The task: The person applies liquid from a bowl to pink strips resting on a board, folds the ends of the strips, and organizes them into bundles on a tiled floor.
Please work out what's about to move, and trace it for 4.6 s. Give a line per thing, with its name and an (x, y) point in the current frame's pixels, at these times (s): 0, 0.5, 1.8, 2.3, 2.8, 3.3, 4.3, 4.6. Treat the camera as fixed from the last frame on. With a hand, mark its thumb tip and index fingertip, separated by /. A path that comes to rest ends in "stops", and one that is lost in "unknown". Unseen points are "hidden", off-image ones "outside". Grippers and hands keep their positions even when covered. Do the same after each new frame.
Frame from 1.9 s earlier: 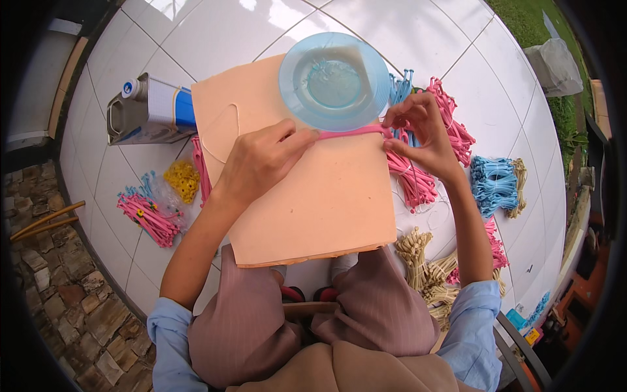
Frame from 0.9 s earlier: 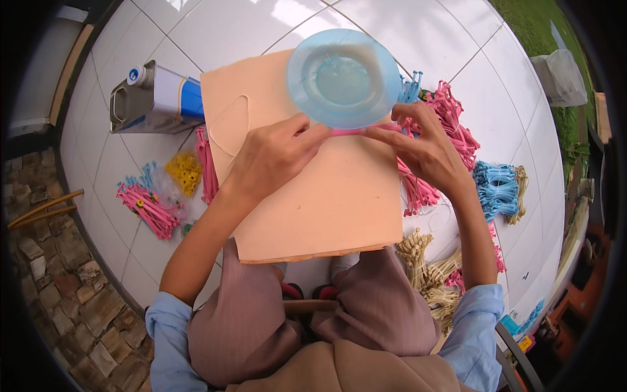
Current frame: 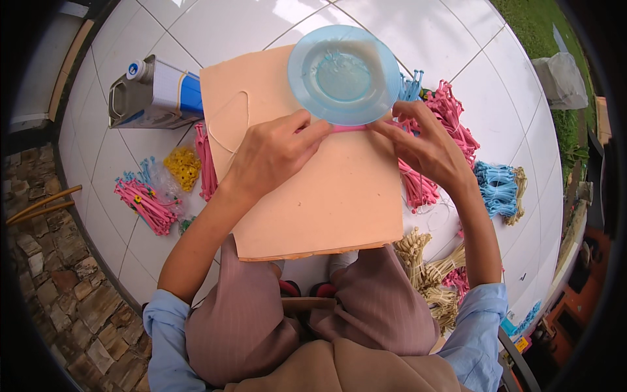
pink strip: (351, 127) (372, 150) (222, 159) hidden hidden hidden hidden hidden
clear plastic bag, nearly empty: (165, 181) (165, 181) (165, 181) (165, 181) (173, 179) (130, 139) (233, 106) (259, 99)
green flower piece: hidden hidden hidden hidden hidden (108, 178) (213, 189) (230, 147)
right hand: (399, 144)/(376, 124) (410, 156)/(421, 125) (223, 159)/(238, 134) (212, 165)/(212, 142) (190, 185)/(180, 159) (114, 178)/(64, 191) (251, 141)/(210, 62) (280, 105)/(259, 20)

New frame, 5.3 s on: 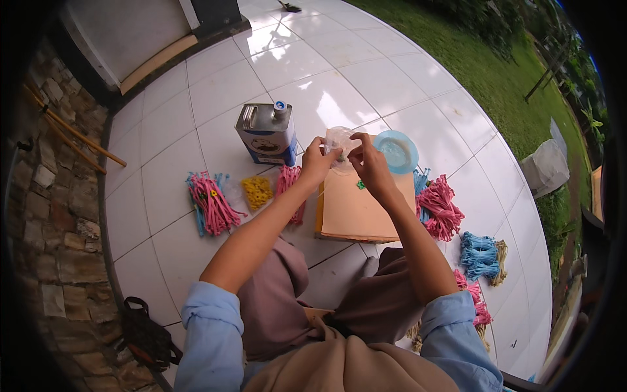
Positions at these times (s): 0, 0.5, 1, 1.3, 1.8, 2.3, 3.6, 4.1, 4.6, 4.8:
clear plastic bag, nearly empty: (340, 147) (341, 146) (310, 152) (316, 155) (239, 173) (231, 189) stops
bag of green flower pieces: (236, 243) (236, 243) (236, 243) (236, 243) (236, 243) (236, 243) (321, 173) (338, 175) (351, 167) (356, 164)
small stack of green flower pieces: hidden hidden (360, 161) (368, 186) (368, 186) (368, 186) hidden hidden hidden hidden
left hand: (339, 150)/(330, 147) (346, 159)/(336, 143) (301, 150)/(294, 140) (305, 159)/(292, 145) (241, 181)/(229, 167) (229, 243)/(218, 239) (335, 162)/(320, 153) (348, 162)/(336, 154) (344, 158)/(339, 149) (340, 161)/(336, 145)
right hand: (351, 160)/(352, 138) (346, 157)/(357, 132) (363, 159)/(370, 134) (366, 163)/(365, 148) (251, 182)/(258, 159) (253, 234)/(256, 219) (346, 165)/(372, 123) (356, 144)/(379, 133) (368, 134)/(392, 126) (365, 137)/(387, 129)

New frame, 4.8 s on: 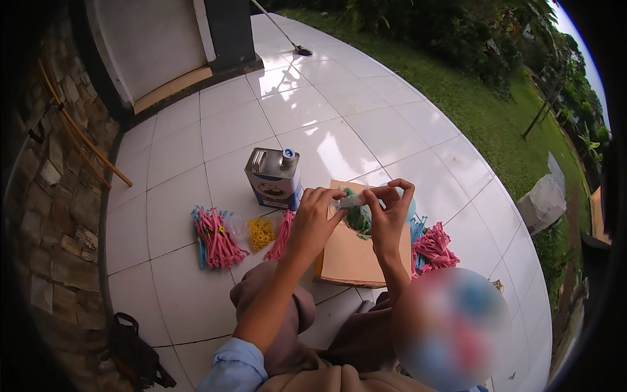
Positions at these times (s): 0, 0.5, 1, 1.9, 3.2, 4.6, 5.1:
bag of green flower pieces: (359, 216) (363, 222) (338, 223) (350, 225) (349, 206) (368, 237) (368, 237)
green flower piece: (362, 233) (362, 233) (362, 233) (362, 233) hidden (394, 230) (381, 242)
small stack of green flower pieces: hidden hidden hidden hidden hidden (420, 225) (398, 233)
left hand: (344, 211)/(341, 196) (351, 223)/(347, 206) (334, 205)/(335, 201) (347, 205)/(336, 208) (344, 194)/(336, 195) (393, 224)/(393, 217) (360, 240)/(364, 237)
right hand: (368, 191)/(389, 183) (382, 187)/(402, 180) (361, 189)/(387, 179) (365, 200)/(381, 184) (358, 210)/(359, 192) (422, 227)/(434, 213) (401, 235)/(411, 223)

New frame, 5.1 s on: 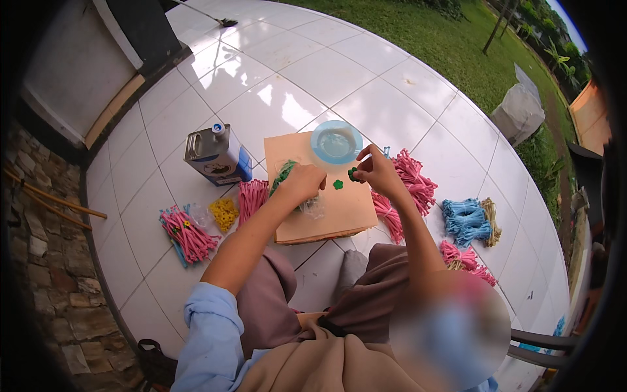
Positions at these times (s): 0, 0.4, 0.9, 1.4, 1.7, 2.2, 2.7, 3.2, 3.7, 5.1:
small stack of green flower pieces: (353, 173) (350, 157) (351, 149) (325, 165) (326, 158) (329, 153) (318, 162) (325, 164) (329, 165) hidden
left hand: (315, 192)/(318, 187) (344, 162)/(346, 152) (347, 154)/(348, 142) (323, 161)/(324, 156) (323, 154)/(320, 149) (325, 151)/(327, 143) (315, 158)/(317, 155) (323, 161)/(320, 159) (326, 164)/(325, 157) (306, 179)/(302, 171)
right hand: (354, 175)/(362, 160) (354, 155)/(364, 141) (357, 147)/(371, 132) (338, 181)/(341, 168) (332, 152)/(340, 137) (336, 153)/(345, 138) (340, 169)/(349, 156) (334, 158)/(337, 148) (335, 161)/(341, 148) (339, 169)/(344, 148)

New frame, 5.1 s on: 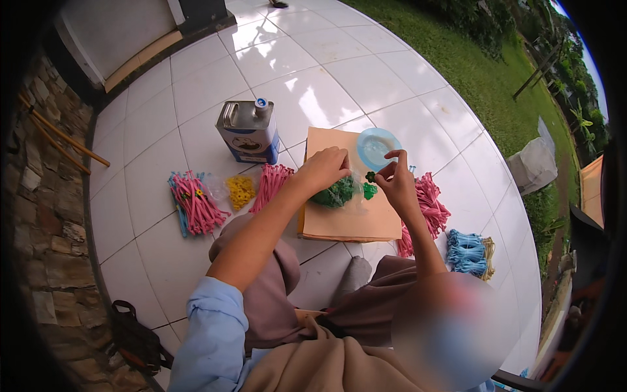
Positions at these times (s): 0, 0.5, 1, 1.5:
left hand: (341, 178)/(338, 168) (364, 166)/(370, 157) (357, 167)/(360, 158) (330, 168)/(330, 161)
right hand: (377, 176)/(387, 157) (380, 169)/(394, 154) (367, 161)/(376, 152) (359, 194)/(364, 181)

